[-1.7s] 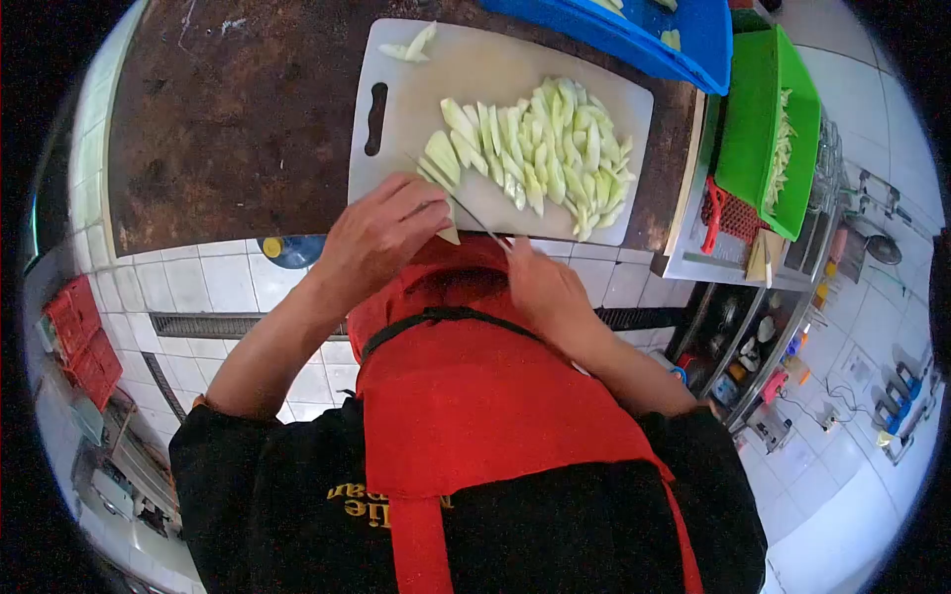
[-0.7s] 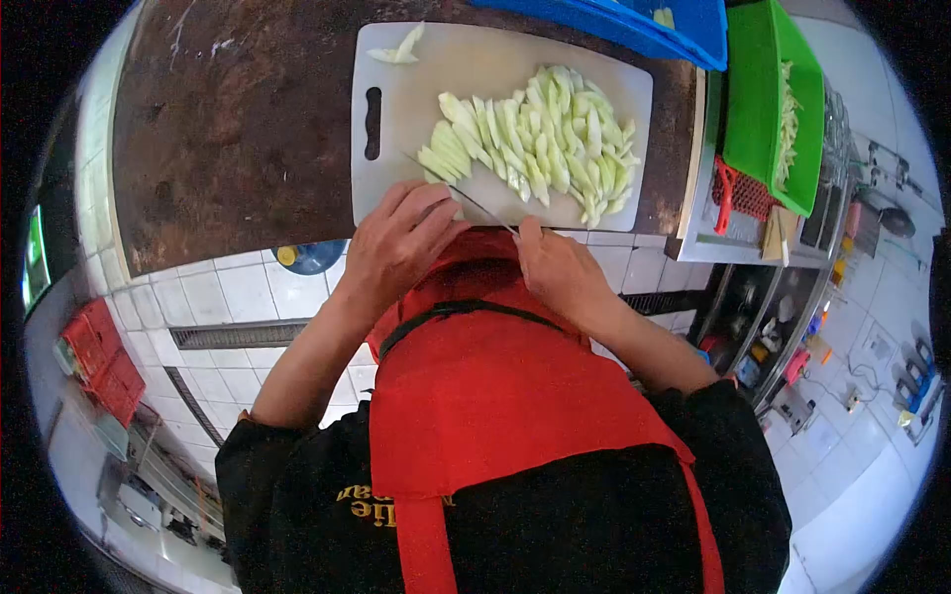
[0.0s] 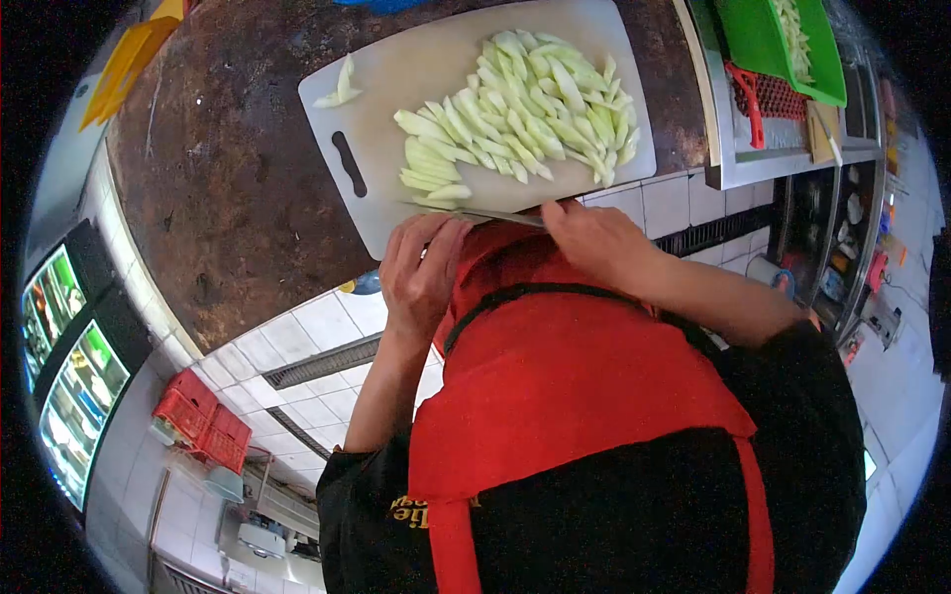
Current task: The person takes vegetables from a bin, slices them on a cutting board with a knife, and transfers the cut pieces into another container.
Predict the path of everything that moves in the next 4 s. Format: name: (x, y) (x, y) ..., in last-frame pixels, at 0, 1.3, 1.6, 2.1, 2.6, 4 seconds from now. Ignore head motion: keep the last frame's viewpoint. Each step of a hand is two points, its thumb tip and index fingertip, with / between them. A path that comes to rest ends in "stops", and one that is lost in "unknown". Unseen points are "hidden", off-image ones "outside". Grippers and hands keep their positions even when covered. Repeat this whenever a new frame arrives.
green-handled kitchen knife: (505, 217) (623, 173) (595, 181) (608, 174) (644, 191) (589, 171)
pile of pale green vegetable slices: (535, 107) (535, 107) (532, 104) (538, 109) (558, 107) (562, 103)
left hand: (461, 231)/(459, 221) (471, 212)/(480, 157) (476, 194)/(484, 176) (453, 212)/(457, 107) (518, 178)/(531, 53) outside
right hand: (564, 233)/(565, 225) (632, 241)/(633, 231) (604, 246)/(605, 233) (615, 245)/(618, 242) (640, 259)/(648, 254) (632, 208)/(635, 179)

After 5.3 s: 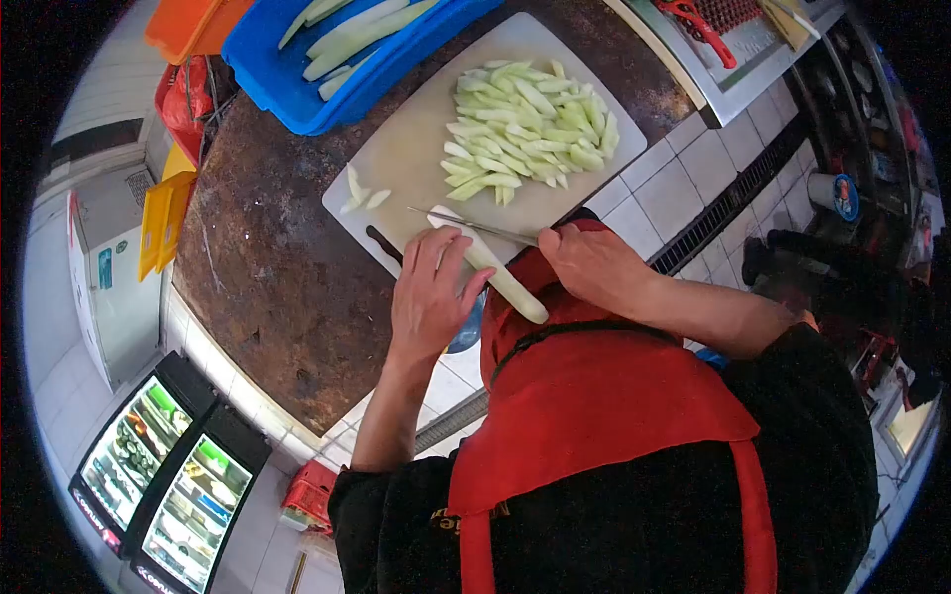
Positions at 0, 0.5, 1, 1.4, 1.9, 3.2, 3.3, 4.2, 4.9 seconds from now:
green-handled kitchen knife: (498, 233) (508, 237) (512, 246) (506, 250) (525, 221) (521, 253) (509, 245) (525, 257) (499, 249)
long peeled vegetable strip: (487, 264) (493, 269) (501, 276) (510, 286) (493, 294) (458, 258) (460, 260) (469, 272) (465, 261)
left hand: (483, 274)/(469, 245) (487, 269)/(476, 247) (488, 270)/(485, 257) (484, 282)/(487, 262) (484, 310)/(485, 289) (455, 265)/(439, 244) (456, 264)/(440, 243) (464, 282)/(458, 269) (500, 298)/(482, 280)
right hand: (564, 254)/(563, 247) (572, 252)/(573, 244) (586, 261)/(586, 255) (567, 255)/(568, 247) (581, 241)/(582, 227) (575, 274)/(578, 270) (560, 267)/(563, 263) (567, 270)/(568, 266) (555, 262)/(560, 255)

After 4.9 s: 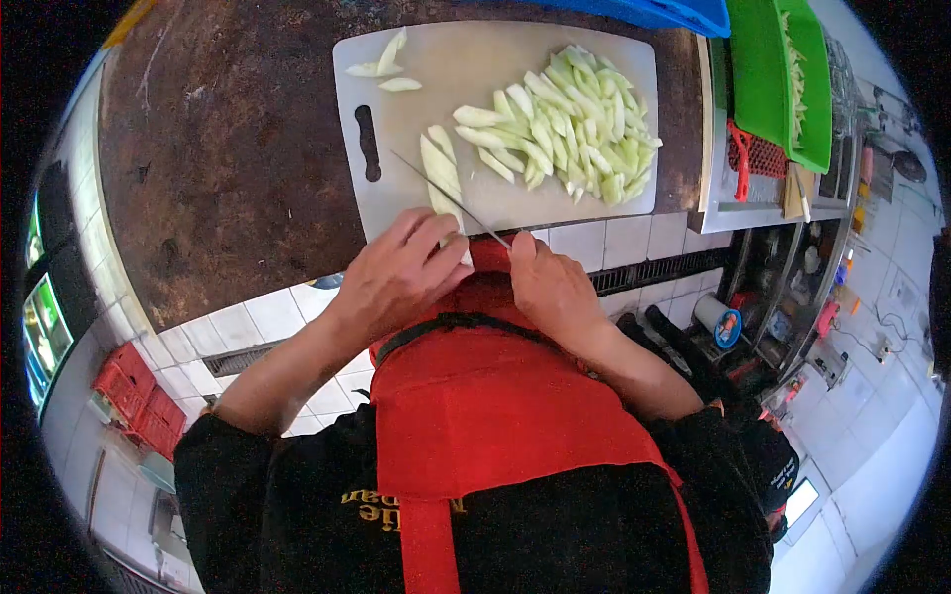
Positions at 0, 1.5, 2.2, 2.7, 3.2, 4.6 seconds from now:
green-handled kitchen knife: (473, 217) (506, 254) (518, 259) (521, 259) (516, 253) (707, 135)
left hand: (462, 269)/(459, 241) (465, 251)/(463, 237) (454, 239)/(462, 228) (450, 248)/(465, 230) (449, 248)/(464, 231) (396, 34)/(382, 13)
right hand: (521, 260)/(529, 257) (549, 291)/(553, 288) (559, 287)/(564, 283) (563, 285)/(567, 283) (562, 284)/(566, 281) (708, 191)/(726, 179)

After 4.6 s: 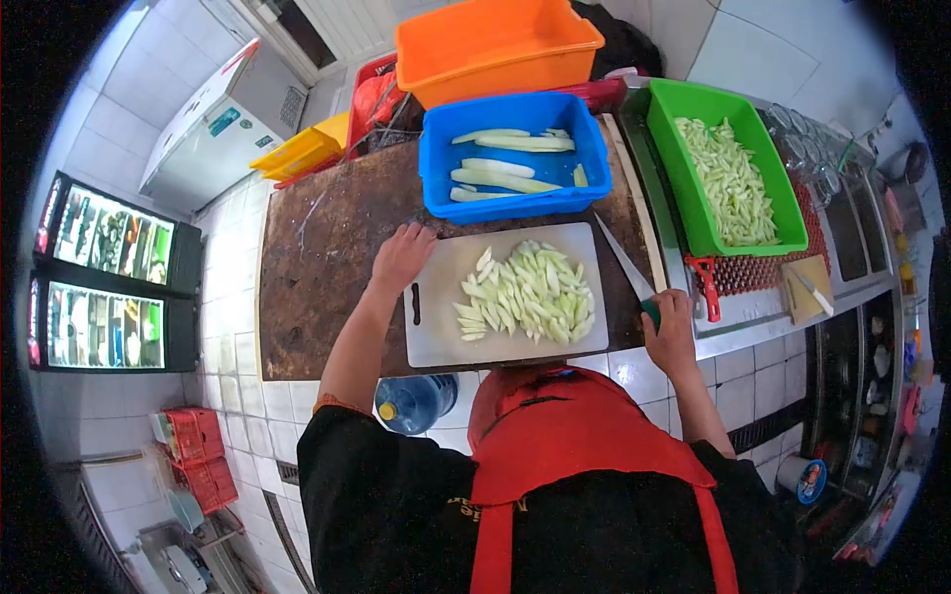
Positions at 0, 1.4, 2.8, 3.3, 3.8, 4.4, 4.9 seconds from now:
green-handled kitchen knife: (630, 272) (635, 278) (752, 333) (738, 229) (674, 288) (604, 277) (604, 277)
white cutting board: (505, 294) (506, 295) (700, 112) (703, 106) (537, 307) stops
pile of pale green vegetable slices: (529, 293) (529, 293) (748, 187) hidden hidden hidden hidden
left hand: (433, 245)/(427, 232) (414, 301)/(404, 292) (711, 40)/(707, 51) (722, 25)/(714, 37) (406, 301)/(422, 316) (419, 344)/(402, 324) (428, 333)/(420, 310)
right hand: (649, 317)/(657, 299) (657, 334)/(675, 319) (746, 389)/(749, 380) (741, 276)/(754, 264) (704, 345)/(712, 317) (692, 157)/(718, 151) (709, 144)/(715, 121)

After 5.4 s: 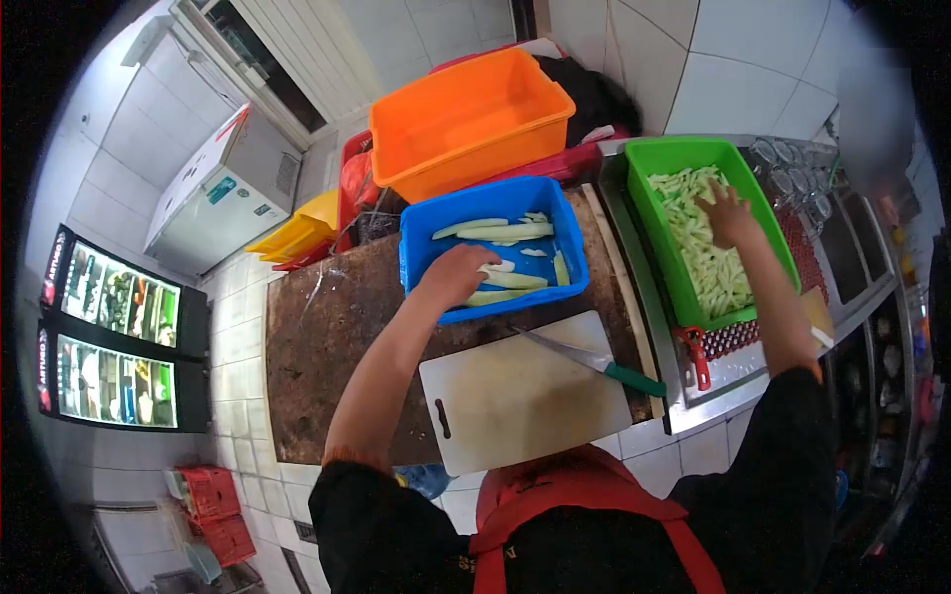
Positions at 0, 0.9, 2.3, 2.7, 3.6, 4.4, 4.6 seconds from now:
green-handled kitchen knife: (590, 361) (583, 418) (540, 432) (542, 441) (548, 476) (539, 453) (534, 454)
short peeled vegetable strip: (490, 267) hidden (523, 422) (522, 424) (520, 429) (499, 419) (504, 419)
left hand: (486, 278)/(497, 262) (497, 244)/(498, 234) (517, 420)/(525, 409) (519, 430)/(527, 415) (519, 446)/(526, 438) (499, 413)/(494, 405) (498, 434)/(501, 424)
right hand: (721, 237)/(699, 201) (612, 460)/(620, 435) (549, 470)/(562, 472) (559, 479)/(564, 480) (573, 504)/(578, 503) (546, 481)/(562, 482) (536, 485)/(551, 488)

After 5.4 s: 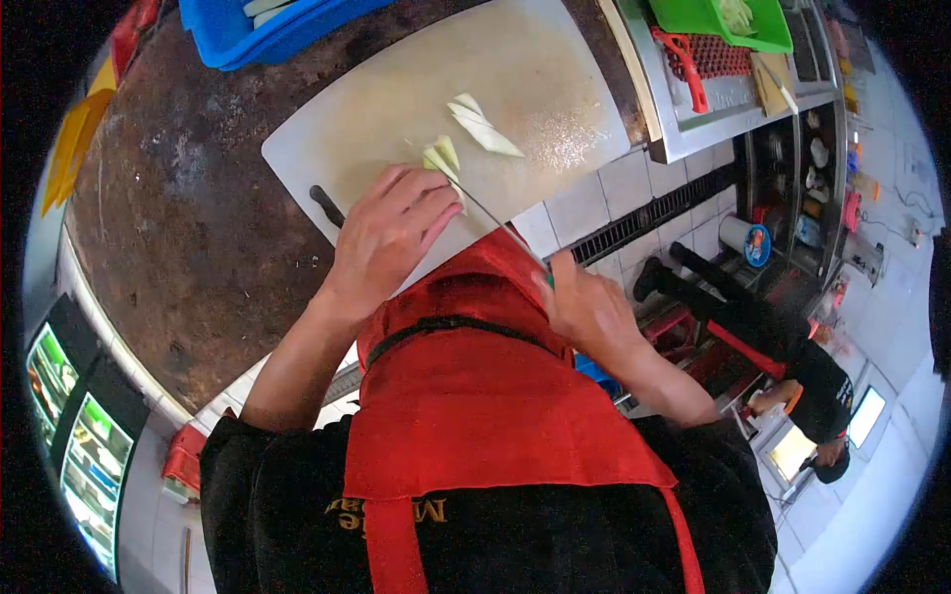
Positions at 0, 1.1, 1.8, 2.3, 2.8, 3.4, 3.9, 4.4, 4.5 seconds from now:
green-handled kitchen knife: (508, 233) (490, 204) (513, 187) (519, 175) (508, 198) (505, 225) (511, 225) (488, 200) (491, 199)
long peeled vegetable strip: hidden hidden outside outside (432, 198) (447, 200) (449, 208) (453, 224) (453, 224)
left hand: (453, 213)/(451, 198) (452, 224)/(459, 208) outside unknown
right hand: (534, 270)/(560, 267) (531, 247)/(552, 233) (544, 246)/(567, 232) (543, 233)/(561, 222) (534, 264)/(551, 252) (535, 283)/(556, 285) (547, 269)/(560, 268) (546, 251)/(552, 250) (535, 249)/(553, 246)

